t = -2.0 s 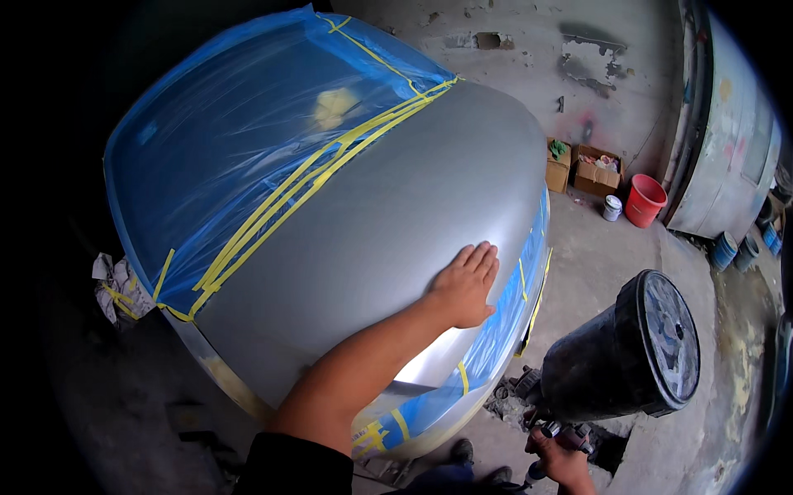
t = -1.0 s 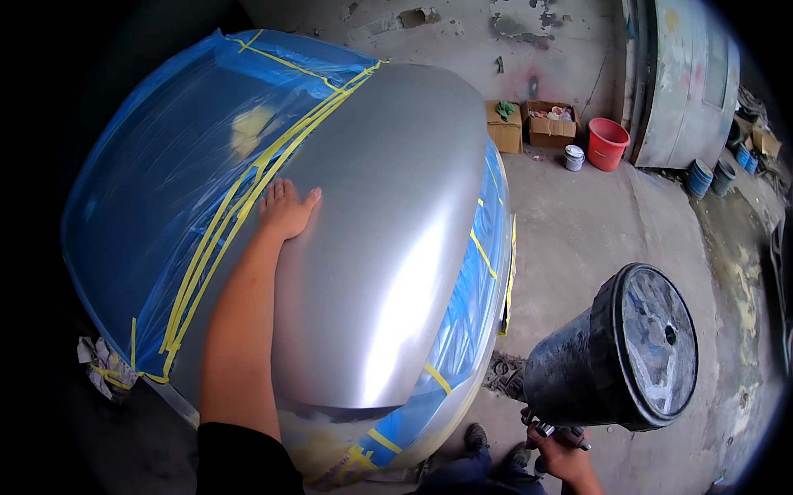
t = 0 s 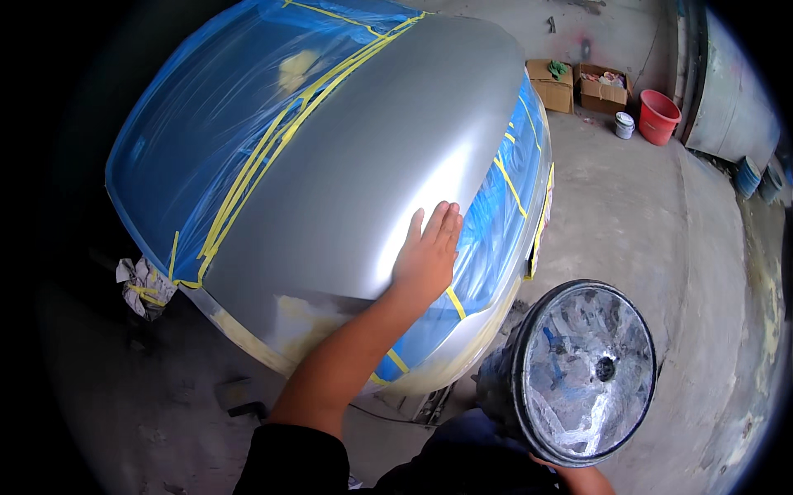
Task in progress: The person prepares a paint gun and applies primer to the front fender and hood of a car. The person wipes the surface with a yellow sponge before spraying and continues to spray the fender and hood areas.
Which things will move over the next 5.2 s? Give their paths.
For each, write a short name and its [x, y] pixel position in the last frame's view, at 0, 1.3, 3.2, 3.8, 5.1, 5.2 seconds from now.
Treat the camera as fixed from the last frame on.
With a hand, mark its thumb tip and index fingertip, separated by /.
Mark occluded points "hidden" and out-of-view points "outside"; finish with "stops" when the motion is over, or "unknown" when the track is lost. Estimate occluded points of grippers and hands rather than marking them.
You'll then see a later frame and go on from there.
paint spray gun with large cup: [564, 377] [550, 381] outside [316, 451] [326, 419] [328, 417]
left hand: [453, 252]/[456, 215] [348, 330]/[303, 294] [369, 436]/[369, 434] [348, 360]/[370, 366] [347, 357]/[365, 361] [341, 353]/[357, 360]
right hand: [515, 419]/[511, 404] [506, 442]/[509, 442] outside [340, 466]/[350, 465] [342, 432]/[352, 432] [342, 431]/[353, 431]

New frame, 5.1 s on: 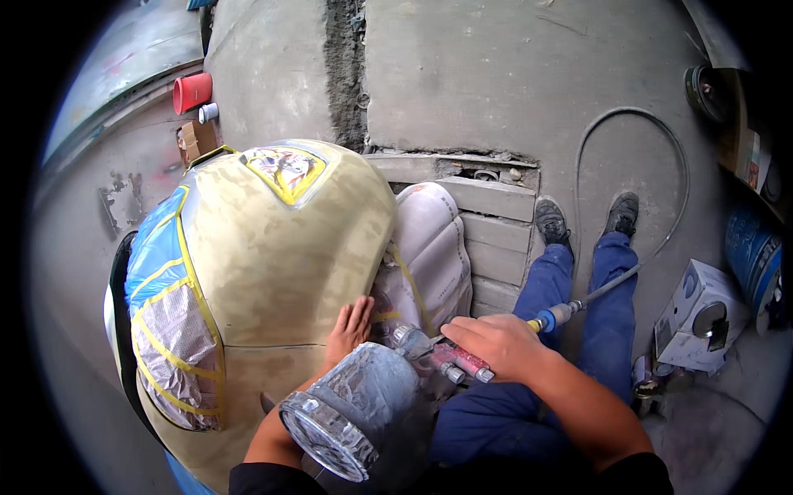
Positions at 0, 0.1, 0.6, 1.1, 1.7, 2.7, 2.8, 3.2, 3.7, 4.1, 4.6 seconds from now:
paint spray gun with large cup: [378, 396] [383, 391] [399, 382] [422, 335] [426, 329] [404, 366] [399, 391] [338, 394] [202, 279] [172, 248] [150, 227]
left hand: [370, 335]/[372, 306] [366, 345]/[372, 318] [362, 338]/[370, 313] [395, 223]/[392, 198] [374, 201]/[360, 168] [292, 240]/[272, 201] [227, 222]/[204, 212] [272, 266]/[224, 250] [232, 180]/[208, 189] [230, 189]/[210, 195] [227, 225]/[204, 224]
right hand: [466, 353]/[450, 332] [471, 351]/[454, 329] [480, 345]/[468, 322] [501, 308]/[489, 279] [504, 305]/[490, 273] [494, 324]/[473, 288] [492, 341]/[465, 305] [445, 342]/[410, 300] [273, 202]/[252, 177] [238, 158]/[219, 145] [229, 92]/[208, 112]

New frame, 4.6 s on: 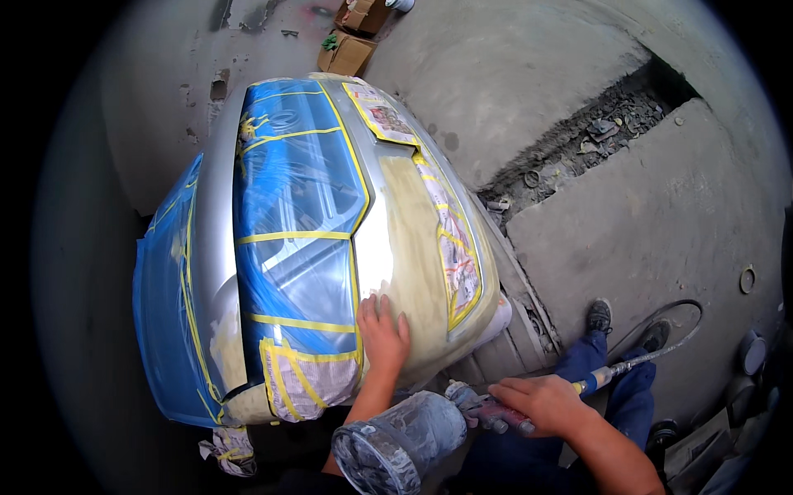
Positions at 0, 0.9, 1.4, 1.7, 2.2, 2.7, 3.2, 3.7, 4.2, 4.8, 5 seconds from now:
paint spray gun with large cup: [424, 433] [443, 421] [438, 414] [445, 392] [451, 388] [456, 353] [459, 319] [469, 314] [476, 333] [506, 350] [513, 346]
left hand: [402, 317]/[382, 295] [392, 339]/[365, 321] [413, 328]/[397, 296] [415, 226]/[399, 194] [440, 325]/[448, 298] [435, 265]/[425, 228] [418, 175]/[392, 153] [426, 197]/[418, 192] [434, 257]/[432, 239] [482, 349]/[492, 326] [494, 284]/[488, 258]
right hand: [511, 418]/[494, 390] [516, 398]/[499, 367] [517, 395]/[503, 364] [521, 378]/[513, 348] [534, 381]/[523, 349] [538, 355]/[530, 319] [535, 326]/[525, 289] [544, 329]/[536, 294] [552, 342]/[545, 308] [571, 362]/[568, 331] [574, 357]/[570, 331]

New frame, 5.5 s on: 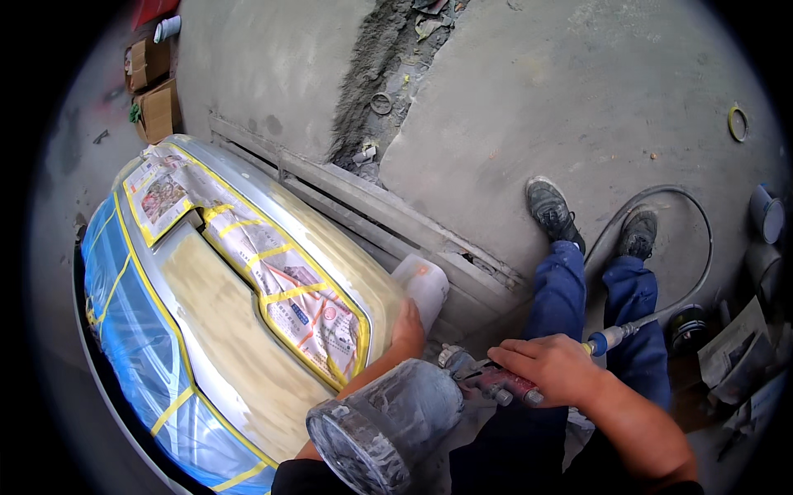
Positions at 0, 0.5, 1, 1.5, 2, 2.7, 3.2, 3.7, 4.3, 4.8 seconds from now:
paint spray gun with large cup: [415, 411] [403, 409] [365, 419] [228, 253] [167, 214] [152, 234] [122, 305] [114, 304] [94, 209] [76, 166]
left hand: [419, 334]/[417, 313] [406, 298]/[390, 272] [396, 295]/[374, 268] [269, 183]/[258, 172] [298, 201]/[289, 190] [368, 267]/[372, 254] [176, 240]/[156, 250] [173, 246]/[159, 254] [142, 187]/[137, 199] [132, 192]/[137, 190]
right hand: [516, 385]/[496, 355] [508, 378]/[487, 350] [490, 398]/[456, 357] [314, 185]/[290, 161] [232, 131]/[228, 123] [210, 102]/[196, 111] [113, 192]/[119, 194] [100, 222]/[106, 215] [96, 158]/[98, 158] [95, 107]/[97, 114]

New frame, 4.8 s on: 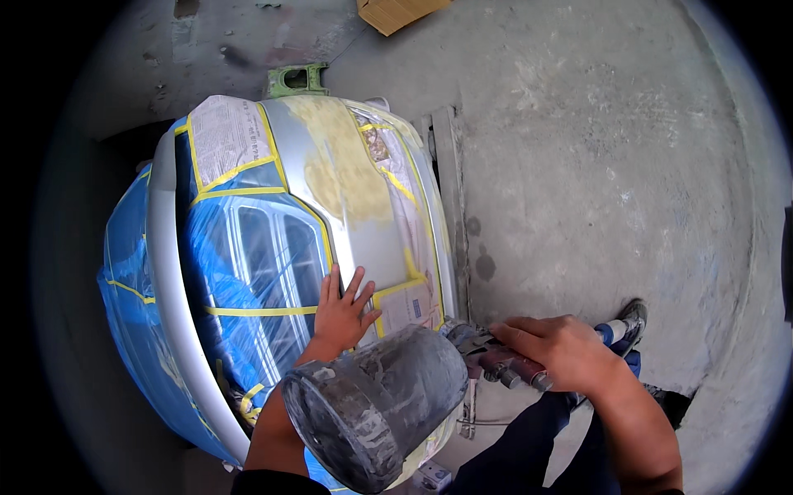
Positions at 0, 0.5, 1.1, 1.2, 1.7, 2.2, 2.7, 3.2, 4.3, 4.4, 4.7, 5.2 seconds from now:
paint spray gun with large cup: [403, 390] [403, 358] [375, 314] [376, 314] [350, 300] [317, 252] [330, 204] [335, 166] [291, 72] [288, 69] [296, 66] [309, 47]
left hand: [378, 312]/[371, 284] [400, 310]/[406, 283] [386, 270]/[396, 243] [374, 239]/[380, 210] [326, 168]/[297, 145] [289, 165]/[271, 140] [280, 205]/[259, 169] [316, 135]/[296, 113] [306, 117]/[280, 114] [303, 116]/[278, 117] [326, 120]/[307, 126] [283, 128]/[260, 132]
right hand: [514, 361]/[498, 333] [490, 330]/[483, 310] [459, 294]/[455, 272] [461, 295]/[455, 272] [435, 276]/[428, 250] [399, 223]/[388, 199] [420, 176]/[406, 160] [430, 135]/[416, 126] [372, 38]/[363, 39] [366, 37]/[357, 39] [364, 36]/[355, 40] [374, 22]/[367, 31]

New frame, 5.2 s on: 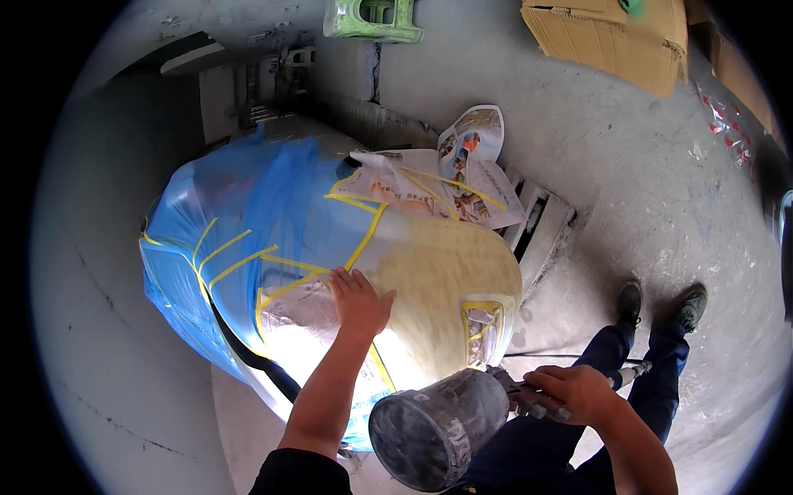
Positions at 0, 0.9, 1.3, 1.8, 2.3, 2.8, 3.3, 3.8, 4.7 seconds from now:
paint spray gun with large cup: [456, 417] [474, 362] [476, 358] [484, 349] [507, 325] [505, 306] [510, 351] [495, 423] [515, 423]
left hand: [388, 293]/[352, 270] [475, 271]/[459, 243] [466, 238]/[448, 218] [449, 243]/[429, 218] [515, 301]/[516, 284] [514, 279]/[507, 258] [500, 300]/[506, 273] [445, 293]/[425, 258] [501, 360]/[506, 344]
right hand: [537, 404]/[530, 382] [545, 355]/[540, 333] [549, 357]/[542, 331] [551, 348]/[549, 327] [572, 340]/[571, 320] [572, 330]/[571, 307] [571, 363]/[569, 343] [558, 420]/[556, 402] [560, 427]/[564, 414]

